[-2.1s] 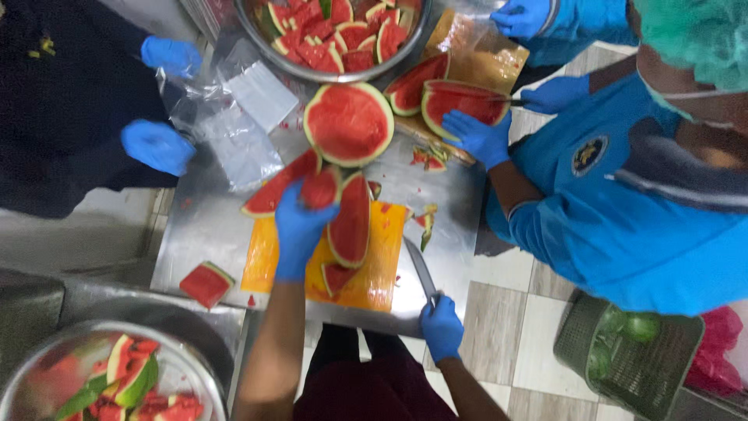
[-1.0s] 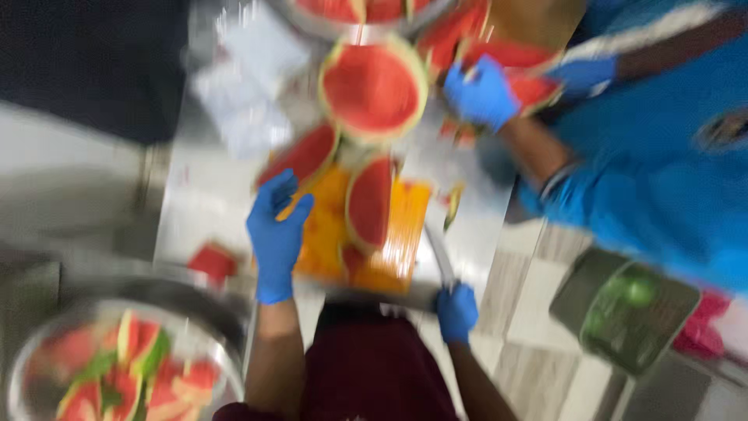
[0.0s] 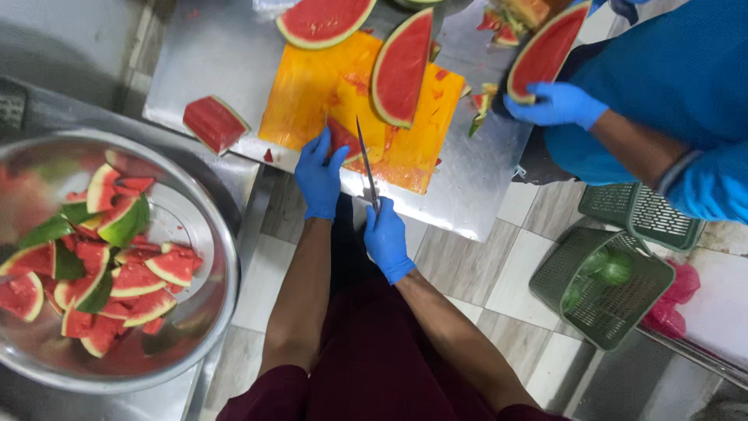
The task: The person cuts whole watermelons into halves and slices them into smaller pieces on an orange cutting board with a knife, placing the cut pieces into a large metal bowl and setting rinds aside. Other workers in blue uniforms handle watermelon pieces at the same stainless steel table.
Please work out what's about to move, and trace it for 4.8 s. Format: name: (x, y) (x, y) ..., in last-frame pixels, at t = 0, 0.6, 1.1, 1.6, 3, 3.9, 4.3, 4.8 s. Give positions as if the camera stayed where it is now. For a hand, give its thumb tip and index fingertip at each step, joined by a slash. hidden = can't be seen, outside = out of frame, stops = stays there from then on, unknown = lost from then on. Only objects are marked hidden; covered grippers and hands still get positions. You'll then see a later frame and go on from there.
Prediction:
red-handled knife: (367, 170) (360, 172) (356, 165) (353, 161) (352, 157) (446, 207) (462, 155) (475, 165)
triangular watermelon end piece: (344, 139) (342, 141) (343, 140) (343, 134) (343, 119) (335, 115) (344, 61) outside
left hand: (347, 148)/(326, 126) (342, 153)/(327, 135) (349, 163)/(328, 134) (342, 158)/(327, 140) (337, 128)/(323, 122) (345, 138)/(322, 104) (348, 104)/(317, 31) outside
right hand: (373, 212)/(381, 203) (366, 206)/(373, 192) (366, 207)/(375, 198) (362, 198)/(371, 193) (362, 185)/(375, 180) (452, 243)/(460, 243) (450, 195)/(462, 193) (520, 72)/(525, 71)

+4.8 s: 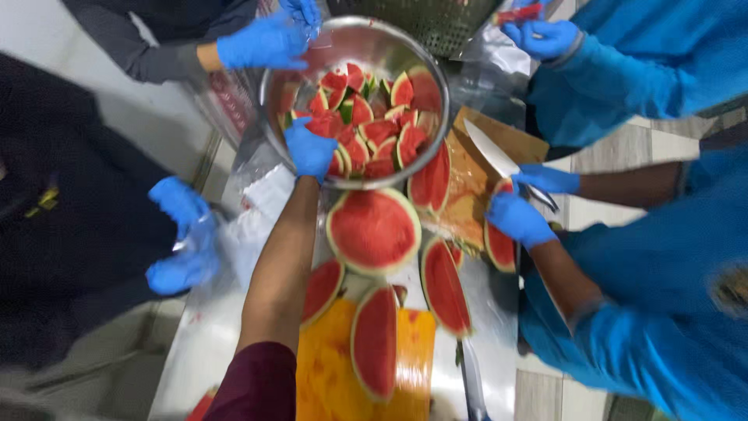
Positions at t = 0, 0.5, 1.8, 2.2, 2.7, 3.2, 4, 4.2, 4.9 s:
red-handled knife: (472, 384) (471, 375) outside (450, 420) (340, 391) (336, 400) (340, 394) (328, 380) (340, 407)
blocky watermelon chunk: (203, 407) hidden (201, 402) (215, 398) (300, 388) (304, 393) stops
left hand: (336, 135)/(308, 110) (297, 118)/(286, 94) (237, 385)/(191, 405) (243, 394)/(213, 396) (310, 408)/(282, 370) (310, 406)/(287, 377) (314, 411)/(291, 380) (311, 413)/(289, 379) (317, 408)/(286, 377)
right hand: (485, 286)/(492, 276) (538, 273)/(490, 279) outside outside outside outside outside/(362, 420) outside/(360, 413) outside

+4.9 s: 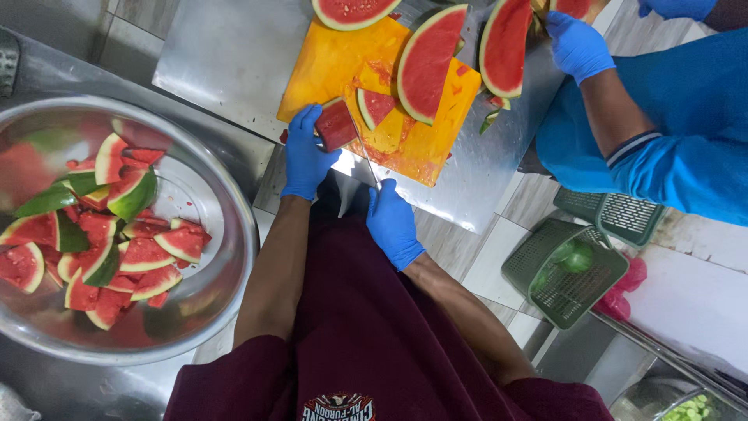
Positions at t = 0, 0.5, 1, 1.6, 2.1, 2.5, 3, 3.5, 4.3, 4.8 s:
red-handled knife: (365, 152) (363, 151) (350, 132) (365, 136) (355, 148) (352, 146) (353, 148) (339, 127) (347, 144) (347, 140)
right hand: (372, 188)/(383, 186) (371, 191)/(383, 190) (361, 174)/(375, 171) (363, 170)/(376, 167) (364, 184)/(378, 182) (363, 184)/(376, 182) (363, 184)/(376, 183) (354, 171)/(366, 166) (364, 184)/(373, 176) (364, 185)/(374, 180)

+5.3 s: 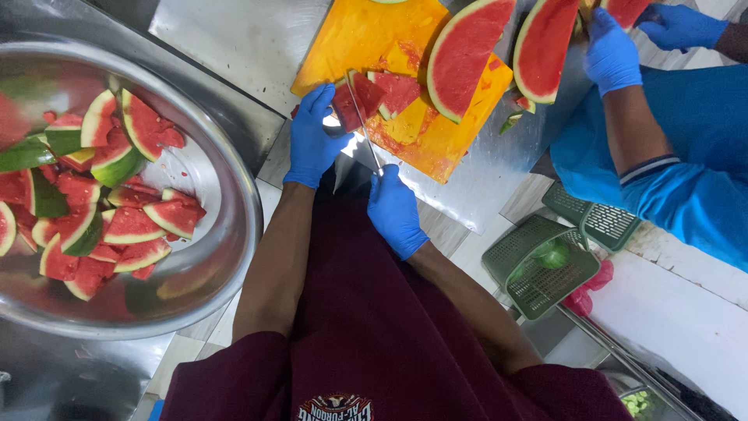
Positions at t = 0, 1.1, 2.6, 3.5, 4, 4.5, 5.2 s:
red-handled knife: (366, 131) (349, 111) (482, 146) stops
blocky watermelon chunk: (353, 102) (353, 105) (353, 87) (336, 85) (443, 41) outside outside
left hand: (354, 133)/(335, 83) (354, 134)/(335, 88) (369, 100)/(315, 62) (353, 99)/(316, 72) (426, 53)/outside outside (350, 5)/outside
right hand: (374, 178)/(384, 174) (355, 151)/(368, 146) (383, 138)/(408, 103) (374, 96)/(376, 44) (475, 39)/(433, 26) outside outside

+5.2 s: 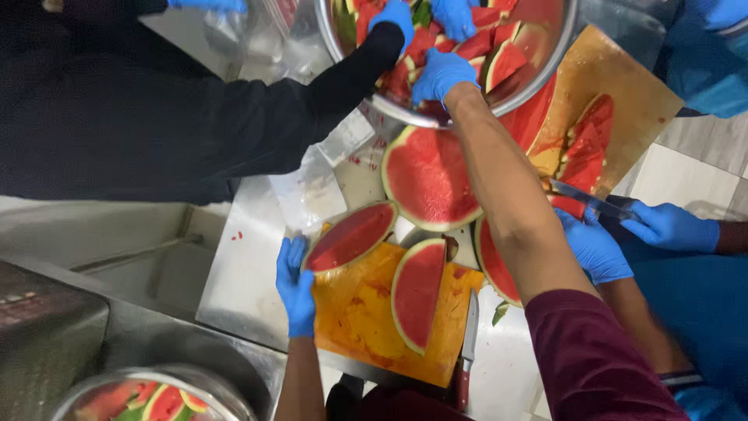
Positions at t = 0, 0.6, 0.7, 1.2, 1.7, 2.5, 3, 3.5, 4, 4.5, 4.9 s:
red-handled knife: (467, 351) (475, 330) (474, 330) (390, 342) (374, 330) (404, 342) (368, 325) (369, 332) (376, 338) (443, 374) (391, 336)
long watermelon wedge: (349, 237) (344, 241) (331, 269) (346, 323) (342, 333) (328, 310) (344, 311) (350, 321) (310, 318) (264, 304) (264, 304)
long watermelon wedge: (418, 292) (418, 292) (418, 292) (418, 292) (418, 292) (424, 282) (434, 273) stops
left hand: (315, 264)/(289, 239) (274, 254)/(303, 239) (262, 283)/(291, 269) (296, 323)/(311, 316) (293, 335)/(308, 329) (306, 276)/(303, 254) (342, 332)/(326, 299) (347, 345)/(337, 309) (322, 322)/(291, 298) (370, 315)/(339, 286) (375, 314)/(349, 294)
right hand: (420, 101)/(434, 62) (461, 359)/(489, 344) (460, 366)/(483, 350) (413, 377)/(422, 369) (384, 352)/(392, 348) (407, 358)/(418, 355) (394, 368)/(405, 364) (379, 354)/(388, 349) (393, 351)/(402, 344) (436, 377)/(446, 375) (402, 366)/(409, 357)

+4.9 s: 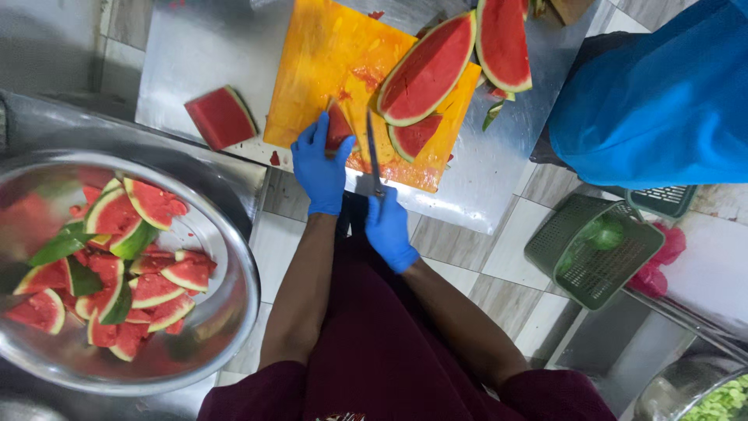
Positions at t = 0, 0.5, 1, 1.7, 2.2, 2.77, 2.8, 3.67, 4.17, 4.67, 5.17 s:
red-handled knife: (374, 158) (354, 151) (350, 148) (341, 129) (425, 206) (462, 183) (460, 183) (456, 183) (451, 183) (459, 190) (440, 120)
triangular watermelon piece: (338, 125) (344, 128) (342, 128) (340, 120) (344, 119) (330, 104) (327, 103) (340, 143) outside hidden hidden
left hand: (353, 142)/(324, 117) (339, 130)/(321, 115) (334, 127)/(319, 116) (340, 134)/(317, 111) (376, 139)/(307, 108) (350, 119)/(297, 81) (348, 114)/(296, 78) (337, 156)/(322, 123) outside outside (404, 155)/(380, 117)
right hand: (381, 200)/(388, 192) (358, 190)/(367, 183) (359, 186)/(369, 181) (356, 177)/(367, 158) (422, 214)/(430, 209) (458, 212)/(463, 214) (456, 211)/(462, 212) (454, 205)/(464, 203) (450, 209)/(460, 208) (452, 204)/(459, 209) (406, 159)/(407, 147)

